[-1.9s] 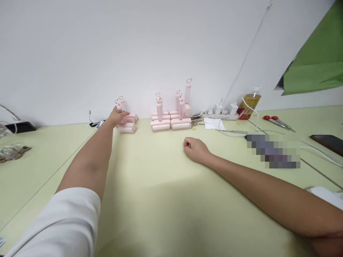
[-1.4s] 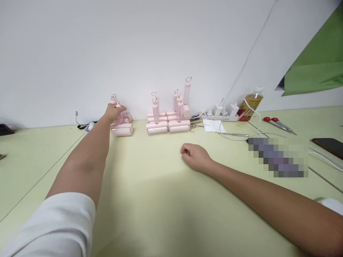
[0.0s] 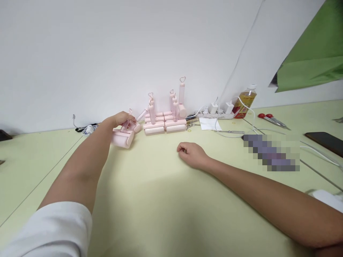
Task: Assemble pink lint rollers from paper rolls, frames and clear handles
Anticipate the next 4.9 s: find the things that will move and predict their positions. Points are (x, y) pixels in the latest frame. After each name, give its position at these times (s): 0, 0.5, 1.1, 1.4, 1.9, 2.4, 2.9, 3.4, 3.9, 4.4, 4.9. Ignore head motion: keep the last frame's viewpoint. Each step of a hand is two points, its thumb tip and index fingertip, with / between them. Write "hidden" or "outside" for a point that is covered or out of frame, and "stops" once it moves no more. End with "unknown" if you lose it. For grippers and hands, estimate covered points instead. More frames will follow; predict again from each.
pink lint roller frame: (136, 126) (123, 140) (155, 144) (170, 143) (189, 142) (185, 144) (184, 147) (186, 149) (186, 129) (179, 166) (186, 183)
white paper roll: hidden hidden hidden hidden hidden hidden (188, 142) (190, 145) (189, 120) (186, 160) (195, 177)
translucent roller cover: (137, 129) (123, 148) (153, 154) (169, 156) (191, 153) (190, 161) (189, 163) (200, 181) (208, 162) (207, 157) (214, 171)
clear roller handle: (142, 116) (123, 125) (160, 131) (173, 130) (192, 132) (188, 149) (171, 156) (176, 148) (183, 139) hidden hidden
pink handle cap with loop: (147, 109) (124, 113) (163, 121) (174, 114) (194, 122) (190, 153) (162, 162) hidden hidden hidden hidden
pink lint roller: (122, 136) (94, 169) (126, 166) (137, 161) (148, 157) (144, 153) (141, 150) (137, 157) stops
pink lint roller: (126, 131) (105, 159) (133, 153) (141, 150) (151, 146) (143, 144) (136, 143) (129, 149) stops
left hand: (135, 120)/(135, 122) (120, 143)/(120, 144) (131, 137)/(130, 139) (140, 133)/(140, 135) (154, 129)/(153, 132) unknown
right hand: (182, 153)/(178, 154) (170, 156)/(167, 156) (162, 148)/(161, 136) (181, 149)/(174, 142) (201, 142)/(191, 140) (189, 153)/(185, 142) (189, 161)/(191, 155) (206, 176)/(203, 172) (208, 142)/(206, 146) (209, 147)/(209, 144) (187, 184)/(182, 168)

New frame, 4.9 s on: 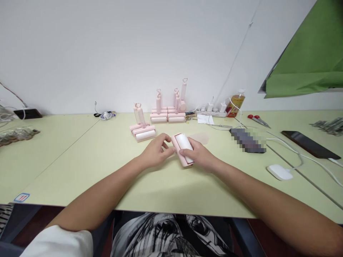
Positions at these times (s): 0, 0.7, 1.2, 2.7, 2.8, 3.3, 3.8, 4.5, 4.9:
pink lint roller frame: (178, 152) (181, 160) (179, 161) (181, 164) stops
white paper roll: (185, 147) (182, 151) (179, 149) (179, 149) (179, 148) (176, 145) (176, 146) stops
translucent roller cover: (199, 138) (199, 138) (199, 138) (189, 135) stops
pink handle cap with loop: hidden (172, 197) (175, 200) (183, 204) stops
left hand: (175, 148)/(173, 142) (176, 151)/(169, 146) (175, 148)/(167, 147) (172, 146)/(168, 142) (172, 146)/(168, 142) (170, 140)/(164, 142) (168, 145)/(166, 146) (167, 150)/(168, 148) (167, 149)/(168, 147)
right hand: (179, 150)/(177, 143) (179, 155)/(175, 150) (178, 152)/(174, 146) (193, 138)/(191, 132) (191, 139)/(189, 132) (191, 150)/(184, 143) (188, 149)/(185, 144) (188, 150)/(186, 146) (188, 150)/(186, 147)

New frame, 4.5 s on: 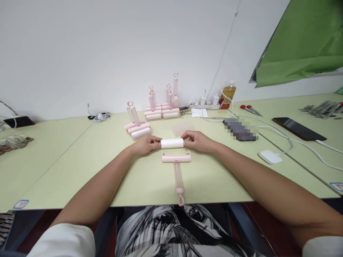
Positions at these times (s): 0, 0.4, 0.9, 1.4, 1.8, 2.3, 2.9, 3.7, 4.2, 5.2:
white paper roll: (172, 143) (172, 144) (172, 144) (172, 144) (173, 140) (206, 120) (203, 125) (198, 121) stops
round pink end cap: hidden hidden (160, 143) (160, 144) (160, 144) (160, 144) (160, 143) (170, 141) (176, 140) (175, 140)
left hand: (163, 146)/(164, 144) (163, 145)/(164, 144) (161, 146)/(163, 144) (159, 145)/(161, 142) (160, 146)/(162, 143) (160, 146)/(162, 143) (160, 145)/(162, 142) (177, 141)/(177, 137) (178, 141)/(178, 139) (178, 133)/(180, 123)
right hand: (184, 144)/(181, 141) (184, 144)/(182, 142) (185, 143)/(180, 139) (186, 144)/(182, 140) (185, 135)/(181, 137) (213, 114)/(216, 116) (209, 119)/(211, 121) (198, 125)/(196, 128) (185, 140)/(181, 142) (185, 141)/(188, 142)

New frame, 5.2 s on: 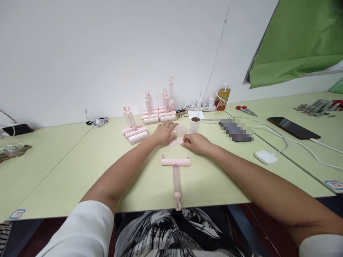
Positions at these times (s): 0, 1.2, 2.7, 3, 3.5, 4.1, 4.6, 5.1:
pink lint roller frame: (176, 162) (176, 162) (171, 149) (169, 151) (169, 150) (170, 150) (157, 141) (176, 137)
clear roller handle: (177, 179) (177, 179) (178, 150) (176, 151) (177, 151) (179, 148) (178, 149) (176, 150)
left hand: (176, 136)/(177, 126) (175, 140)/(173, 125) (174, 147)/(179, 143) (174, 152)/(181, 140) (173, 151)/(180, 142) (175, 149)/(176, 142) (162, 140)/(163, 134) (172, 133)/(172, 135)
right hand: (183, 144)/(185, 144) (181, 140)/(183, 141) (177, 155)/(175, 156) (177, 158)/(173, 158) (175, 158)/(175, 161) (175, 156)/(177, 159) (180, 150)/(178, 151) unknown

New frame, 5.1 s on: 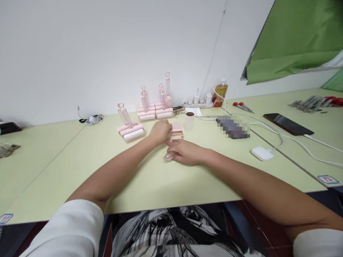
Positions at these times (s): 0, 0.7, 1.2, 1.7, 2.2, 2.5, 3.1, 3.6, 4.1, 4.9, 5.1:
clear roller handle: (173, 148) (170, 150) (165, 149) (165, 154) (157, 144) (159, 147) (162, 146) (168, 139) (170, 139) (189, 124) (190, 125)
pink handle cap with loop: hidden hidden (176, 149) (173, 153) (187, 132) (196, 131) (191, 129) (190, 129) (189, 129) hidden hidden
left hand: (169, 131)/(169, 132) (172, 128)/(171, 134) (160, 153)/(160, 152) (170, 158)/(165, 160) (161, 145)/(160, 149) (163, 150)/(161, 151) (165, 147)/(165, 146) (169, 151)/(170, 146) (173, 150)/(168, 152) (161, 141)/(162, 140) (138, 128)/(135, 124)

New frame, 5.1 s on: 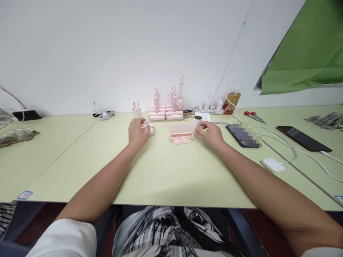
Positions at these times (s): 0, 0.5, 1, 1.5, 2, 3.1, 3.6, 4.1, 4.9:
pink lint roller: (147, 128) (149, 132) (150, 121) (119, 112) (126, 115) (179, 159) (177, 160) (178, 164) (178, 164)
translucent roller cover: hidden (151, 138) (161, 124) (154, 127) (158, 134) stops
white paper roll: hidden (150, 136) (158, 122) (128, 111) (137, 114) (177, 150) (175, 147) (175, 150) (175, 151)
left hand: (148, 127)/(146, 122) (150, 129)/(146, 131) (151, 119)/(151, 120) (115, 107)/(119, 110) (128, 110)/(130, 114) (172, 151)/(164, 147) (170, 151)/(161, 151) (163, 151)/(168, 146) (163, 153)/(167, 149)
right hand: (197, 129)/(199, 128) (202, 123)/(203, 121) (160, 125)/(161, 122) (159, 132)/(155, 123) (153, 130)/(151, 124) (178, 154)/(175, 154) (173, 150)/(173, 150) (175, 156)/(172, 148) (175, 156)/(171, 150)

